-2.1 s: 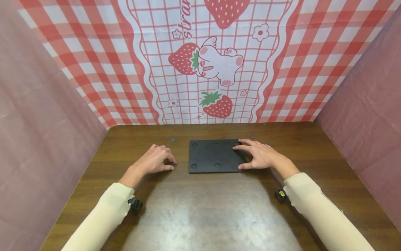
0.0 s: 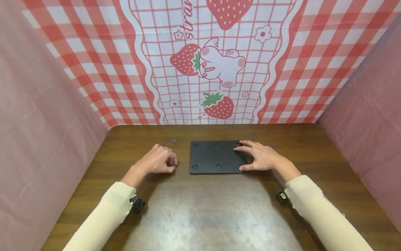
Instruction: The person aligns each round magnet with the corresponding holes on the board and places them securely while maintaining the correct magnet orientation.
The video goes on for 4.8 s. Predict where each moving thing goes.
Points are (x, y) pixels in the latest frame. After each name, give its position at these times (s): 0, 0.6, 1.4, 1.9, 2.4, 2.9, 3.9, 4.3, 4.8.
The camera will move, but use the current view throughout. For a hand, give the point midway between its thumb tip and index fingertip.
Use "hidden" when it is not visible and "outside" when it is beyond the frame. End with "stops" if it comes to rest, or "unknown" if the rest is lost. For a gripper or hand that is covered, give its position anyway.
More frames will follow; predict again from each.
small round gray magnet: (174, 165) (175, 164) (178, 162) (182, 162) (185, 162) (190, 162) (198, 162) (203, 162) (207, 162)
left hand: (178, 167) (180, 165) (183, 164) (188, 163) (190, 162) (195, 162) (204, 163) (208, 163) (213, 163)

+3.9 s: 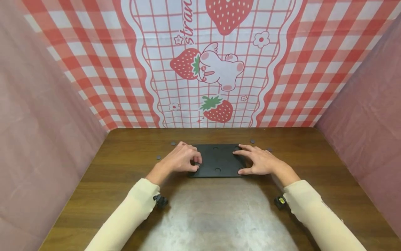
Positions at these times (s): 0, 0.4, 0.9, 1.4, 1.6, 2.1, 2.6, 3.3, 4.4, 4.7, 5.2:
small round gray magnet: (197, 165) (202, 165) (206, 165) (210, 167) (211, 167) (214, 169) (217, 170) stops
left hand: (203, 165) (207, 166) (212, 166) (215, 168) (216, 169) (219, 170) (222, 171) (223, 171) unknown

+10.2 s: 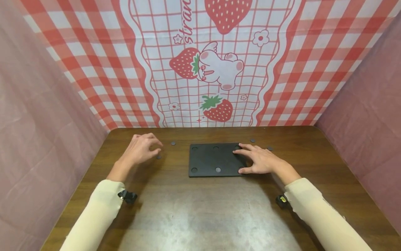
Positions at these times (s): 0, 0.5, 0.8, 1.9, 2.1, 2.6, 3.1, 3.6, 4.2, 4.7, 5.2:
left hand: (166, 148) (166, 150) (167, 151) (167, 156) (166, 156) (166, 157) (165, 157) (165, 157) (164, 156) (166, 155) (170, 157)

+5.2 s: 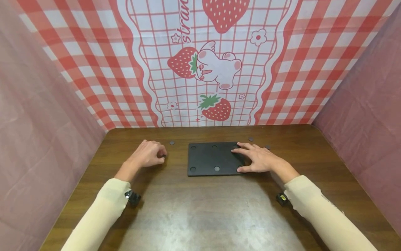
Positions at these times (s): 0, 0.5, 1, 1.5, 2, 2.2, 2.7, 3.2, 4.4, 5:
small round gray magnet: (164, 156) (168, 157) (173, 158) (177, 158) (181, 159) (182, 160) (186, 161) (190, 165) (192, 169) (193, 169)
left hand: (169, 157) (173, 157) (177, 159) (182, 159) (185, 160) (187, 161) (190, 162) (193, 164) (196, 169) (197, 169)

